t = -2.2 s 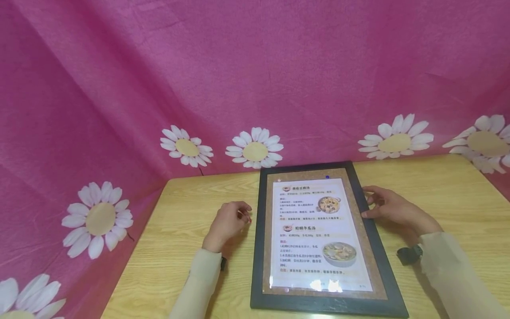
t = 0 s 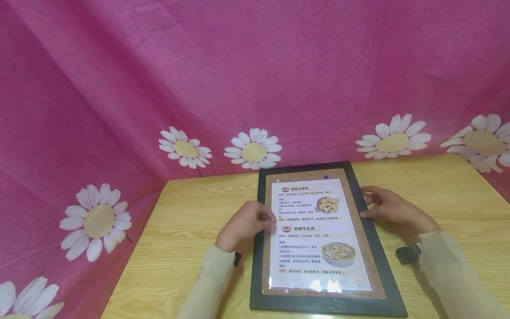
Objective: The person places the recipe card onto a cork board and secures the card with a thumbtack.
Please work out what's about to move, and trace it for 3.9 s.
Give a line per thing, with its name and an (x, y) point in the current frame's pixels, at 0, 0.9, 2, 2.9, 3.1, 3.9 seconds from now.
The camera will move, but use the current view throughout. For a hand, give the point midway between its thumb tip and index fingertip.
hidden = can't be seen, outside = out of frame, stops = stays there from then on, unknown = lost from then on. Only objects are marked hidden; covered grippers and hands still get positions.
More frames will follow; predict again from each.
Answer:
red thumbtack: (273, 222) hidden hidden hidden hidden (364, 290)
left hand: (277, 221) (334, 259) (360, 286) (359, 286) stops

